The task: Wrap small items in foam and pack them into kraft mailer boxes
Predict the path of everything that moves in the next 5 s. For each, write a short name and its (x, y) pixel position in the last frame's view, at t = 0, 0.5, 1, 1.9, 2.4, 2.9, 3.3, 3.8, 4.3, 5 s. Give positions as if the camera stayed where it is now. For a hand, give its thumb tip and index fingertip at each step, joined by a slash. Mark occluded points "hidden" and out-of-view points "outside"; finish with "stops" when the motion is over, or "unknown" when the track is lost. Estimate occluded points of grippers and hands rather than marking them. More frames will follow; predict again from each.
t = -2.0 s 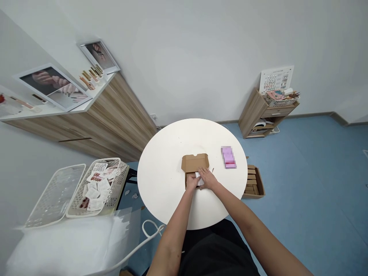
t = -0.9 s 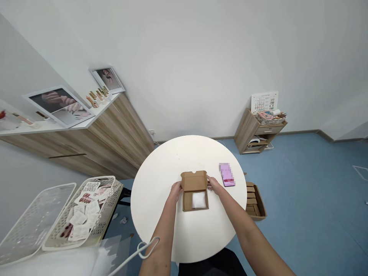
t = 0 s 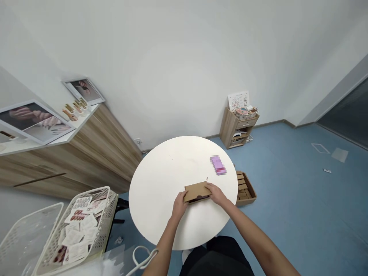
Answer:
kraft mailer box: (197, 192) (196, 194) (192, 190) (191, 190) (191, 190) (192, 190) (231, 206) (284, 225) (254, 194) (235, 188)
left hand: (186, 200)/(189, 189) (189, 209)/(188, 196) (178, 191)/(179, 193) (179, 189)/(180, 186) (179, 200)/(181, 188) (183, 197)/(181, 186) (222, 214)/(222, 205) (279, 235)/(272, 223) (255, 205)/(248, 195) (238, 200)/(232, 191)
right hand: (212, 193)/(204, 185) (212, 203)/(206, 190) (203, 183)/(199, 182) (202, 184)/(200, 182) (206, 190)/(200, 184) (204, 192)/(199, 187) (247, 208)/(240, 195) (302, 230)/(289, 214) (264, 194)/(258, 191) (244, 194)/(237, 186)

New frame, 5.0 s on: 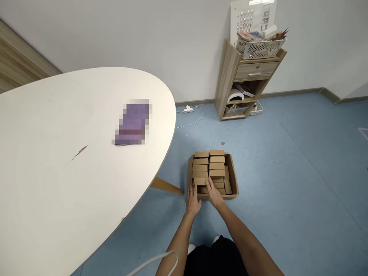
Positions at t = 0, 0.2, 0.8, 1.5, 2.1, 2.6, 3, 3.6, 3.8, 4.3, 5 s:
left hand: (199, 201)/(195, 184) (203, 206)/(197, 189) outside/(159, 270) unknown
right hand: (213, 195)/(205, 179) (218, 201)/(209, 185) unknown

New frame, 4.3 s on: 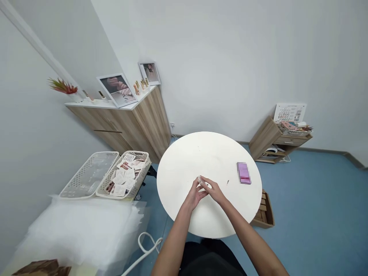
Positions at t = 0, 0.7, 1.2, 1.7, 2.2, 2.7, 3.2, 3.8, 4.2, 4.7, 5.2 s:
small clear plastic case: (201, 183) (202, 188) (205, 193) (192, 196) stops
press-on nail card: hidden hidden hidden hidden hidden hidden (123, 184) (156, 175) (172, 169) (163, 170) (177, 176)
left hand: (198, 177)/(204, 179) (196, 182)/(202, 184) (196, 187)/(197, 188) (163, 188)/(166, 182) (131, 204)/(124, 194) (130, 205)/(124, 195) (116, 197)/(109, 190) (151, 179)/(154, 179) (149, 176)/(152, 176) (141, 186)/(139, 178) (176, 176)/(174, 173)
right hand: (202, 184)/(199, 177) (206, 184)/(200, 182) (214, 185)/(212, 189) (198, 179)/(196, 179) (139, 178)/(137, 177) (129, 186)/(127, 187) (127, 183)/(128, 186) (160, 174)/(158, 175) (175, 167)/(175, 168) (168, 170)/(165, 171) (181, 181)/(176, 178)

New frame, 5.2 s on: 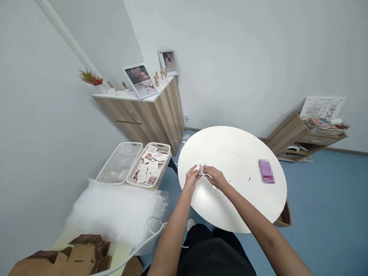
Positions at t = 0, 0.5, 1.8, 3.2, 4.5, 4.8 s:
small clear plastic case: (217, 190) (217, 190) (223, 187) (223, 170) stops
press-on nail card: (202, 169) (219, 185) (220, 187) (223, 170) stops
left hand: (200, 169)/(197, 166) (213, 187)/(211, 179) (223, 205)/(227, 197) (217, 211)/(212, 191) (121, 223)/(127, 217) (125, 218)/(131, 211)
right hand: (206, 174)/(201, 171) (223, 188)/(218, 179) (225, 188)/(219, 185) (225, 180)/(223, 173) (138, 210)/(129, 208) (145, 193)/(139, 194)

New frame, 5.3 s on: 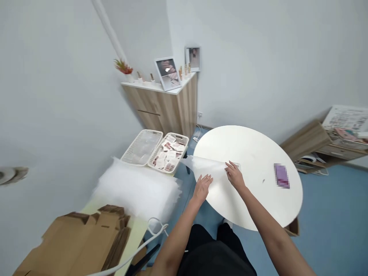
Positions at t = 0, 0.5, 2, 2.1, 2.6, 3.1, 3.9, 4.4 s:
small clear plastic case: (236, 166) (236, 166) (230, 177) (230, 177) (229, 177) (229, 175) hidden hidden
white foam sheet: (207, 170) (224, 172) (229, 171) stops
left hand: (206, 184)/(214, 180) (215, 187)/(220, 183) (224, 188)/(226, 189) (225, 185)/(226, 187) (222, 178)/(225, 176) (224, 183)/(230, 178) (228, 177)/(230, 176) (225, 170)/(225, 170)
right hand: (229, 171)/(224, 170) (240, 187)/(237, 184) (231, 186)/(231, 176) (233, 189)/(234, 180) (237, 180)/(237, 181) (236, 182)/(231, 177) (237, 178)/(233, 177) (233, 172)/(231, 171)

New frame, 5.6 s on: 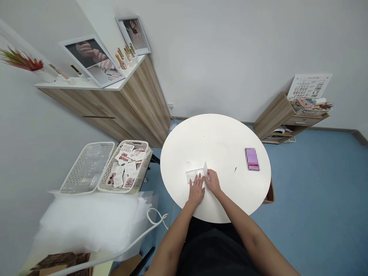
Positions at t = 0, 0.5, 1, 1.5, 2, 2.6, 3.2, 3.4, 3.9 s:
white foam sheet: (197, 174) (194, 175) (197, 173) (201, 172) (200, 170) (199, 162) (200, 160) (200, 162) (199, 176)
left hand: (202, 187)/(204, 176) (188, 184)/(184, 180) (193, 178)/(192, 178) (200, 183)/(204, 176) (198, 182)/(202, 173) (197, 172)/(196, 162) (201, 176)/(202, 166) (197, 177)/(197, 167) (117, 272)/(110, 266)
right hand: (207, 176)/(206, 173) (205, 189)/(200, 179) (204, 190)/(199, 177) (208, 185)/(202, 174) (207, 182)/(200, 176) (201, 161)/(201, 158) (205, 166)/(203, 160) (204, 166)/(204, 158) (149, 211)/(143, 200)

